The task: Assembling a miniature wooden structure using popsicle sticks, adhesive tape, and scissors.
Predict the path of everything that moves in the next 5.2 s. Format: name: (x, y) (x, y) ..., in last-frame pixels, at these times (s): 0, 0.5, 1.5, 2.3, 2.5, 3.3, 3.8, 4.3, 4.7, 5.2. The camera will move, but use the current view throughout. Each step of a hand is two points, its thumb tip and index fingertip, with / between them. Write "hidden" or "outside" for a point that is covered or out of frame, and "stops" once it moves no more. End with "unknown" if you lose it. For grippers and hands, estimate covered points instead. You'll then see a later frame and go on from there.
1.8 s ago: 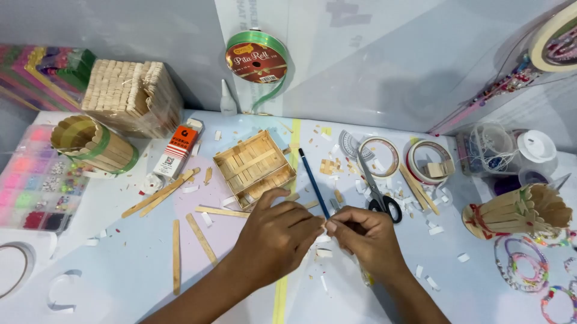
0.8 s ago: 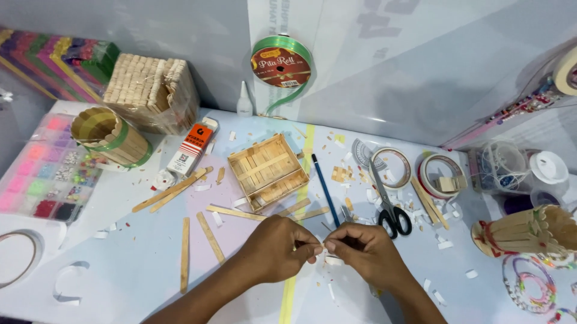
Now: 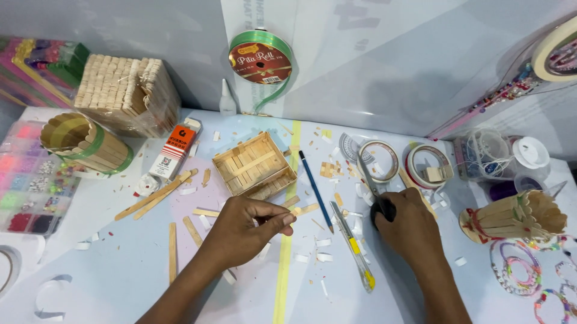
black-handled scissors: (376, 195) (342, 237) (317, 245) (313, 246) (312, 246) (310, 249) (336, 241) (353, 206) stops
wooden popsicle stick: (290, 213) (292, 215) (296, 223) (295, 224) (295, 224) (296, 225) (296, 221) (294, 215) (308, 223) (321, 226)
left hand: (291, 216)/(296, 221) (293, 218)/(297, 225) (296, 226)/(301, 232) (296, 226)/(299, 234) (296, 226)/(299, 233) (298, 226)/(301, 234) (297, 223)/(303, 226) (295, 219)/(296, 229) (304, 221)/(304, 222) (301, 214)/(298, 238)
right hand: (379, 216)/(380, 199) (338, 247)/(330, 224) (322, 275)/(308, 240) (321, 271)/(310, 234) (321, 269)/(311, 233) (320, 272)/(315, 230) (334, 254)/(332, 221) (366, 225)/(363, 214) (336, 224)/(331, 219) (326, 227)/(329, 232)

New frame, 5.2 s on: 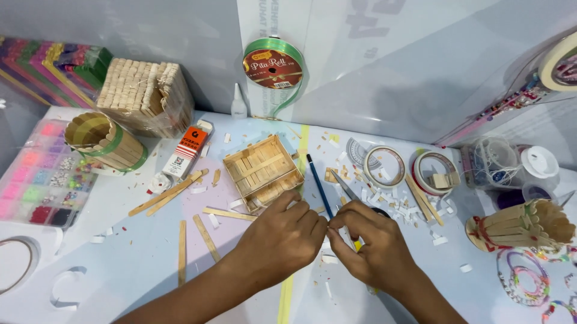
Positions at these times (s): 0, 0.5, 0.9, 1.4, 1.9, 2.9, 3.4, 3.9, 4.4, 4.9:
black-handled scissors: (353, 197) (353, 197) (353, 197) (365, 207) (367, 208) (361, 249) (346, 246) stops
wooden popsicle stick: (326, 226) (332, 176) (331, 179) (326, 168) (323, 176) (333, 193) (337, 208) stops
left hand: (308, 214)/(305, 237) (331, 214)/(323, 199) (341, 217)/(342, 210) (322, 206)/(323, 203) (313, 205)/(315, 203) (316, 223)/(318, 218) (319, 233)/(320, 232) stops
right hand: (332, 228)/(334, 232) (345, 220)/(344, 222) (340, 225)/(337, 228) (363, 221)/(362, 213) (371, 225)/(370, 209) (357, 271)/(352, 246) (344, 276)/(334, 249) (342, 276)/(333, 249) (341, 272)/(334, 245) (338, 271)/(336, 245)

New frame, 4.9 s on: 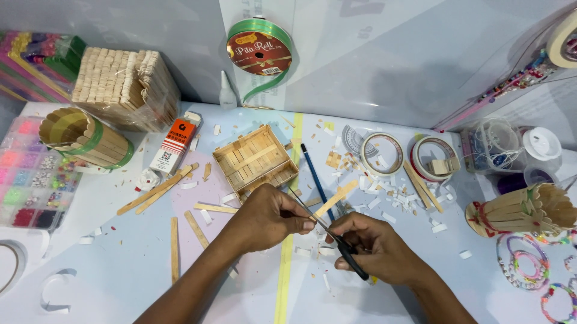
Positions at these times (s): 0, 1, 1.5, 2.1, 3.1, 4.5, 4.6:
black-handled scissors: (338, 241) (351, 244) (373, 192) (369, 197) (360, 218) stops
wooden popsicle stick: (335, 199) (300, 149) stops
small cut popsicle stick piece: hidden (314, 219) (312, 203) (309, 199) (311, 204) hidden hidden
small cut popsicle stick piece: hidden (314, 219) (312, 203) (309, 199) (310, 206) hidden hidden
left hand: (315, 226)/(315, 224) (316, 226)/(316, 226) (315, 210)/(316, 205) (310, 204)/(313, 200) (309, 201)/(318, 199) (312, 229)/(308, 230) (311, 229)/(309, 231)
right hand: (335, 263)/(332, 237) (337, 258)/(338, 236) (372, 214)/(381, 207) (377, 205)/(379, 198) (307, 218)/(313, 193) (374, 177)/(375, 165) (376, 175)/(374, 166)

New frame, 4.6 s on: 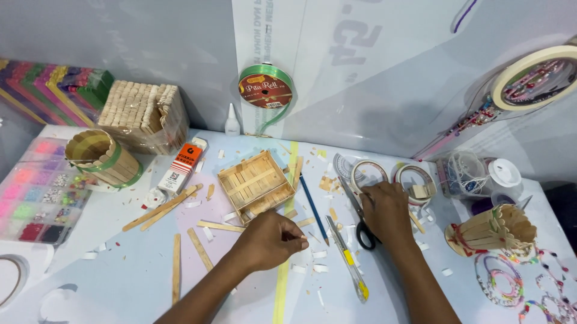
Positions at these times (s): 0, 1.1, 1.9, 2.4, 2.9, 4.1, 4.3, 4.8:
thin white double-sided tape roll: (369, 178) (316, 214) (326, 222) (338, 228) (352, 217) (348, 220) (346, 223) (333, 234)
left hand: (307, 244)/(305, 246) (297, 206)/(300, 194) (309, 216)/(308, 218) (311, 221)/(307, 203) (299, 243)/(289, 255) (290, 245)/(295, 238) (290, 245)/(295, 243) (293, 224)/(302, 212)
right hand: (364, 197)/(362, 189) (342, 231)/(330, 210) (320, 228)/(319, 215) (324, 223)/(327, 210) (338, 213)/(343, 198) (338, 215)/(336, 203) (336, 216)/(333, 205) (328, 227)/(323, 222)

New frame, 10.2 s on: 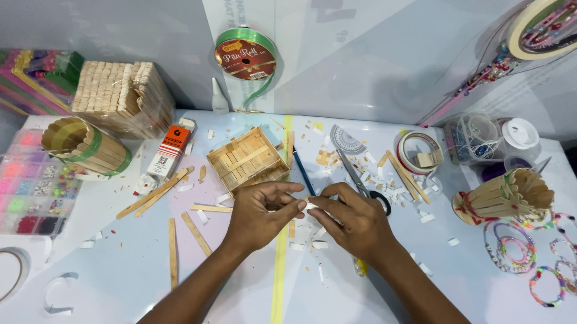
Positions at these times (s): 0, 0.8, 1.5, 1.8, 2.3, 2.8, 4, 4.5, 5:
thin white double-sided tape roll: (325, 212) (325, 212) (322, 214) (320, 217) (320, 241) (302, 203) (302, 194) (292, 191) (288, 192)
small cut popsicle stick piece: (304, 204) (304, 203) (299, 206) hidden hidden hidden (274, 176) (265, 172) (264, 174)
left hand: (304, 206)/(304, 190) (300, 205)/(301, 189) (298, 203)/(300, 190) (287, 200)/(301, 188) (311, 211)/(315, 202) (296, 192)/(296, 193) (282, 180)/(287, 191) (272, 172)/(278, 185) (272, 175)/(278, 185)
right hand: (317, 207)/(311, 202) (316, 207)/(309, 199) (312, 207)/(306, 198) (324, 202)/(314, 195) (321, 213)/(310, 210) (324, 196)/(334, 187) (326, 212)/(311, 204) (328, 198)/(333, 207) (292, 232)/(300, 229)

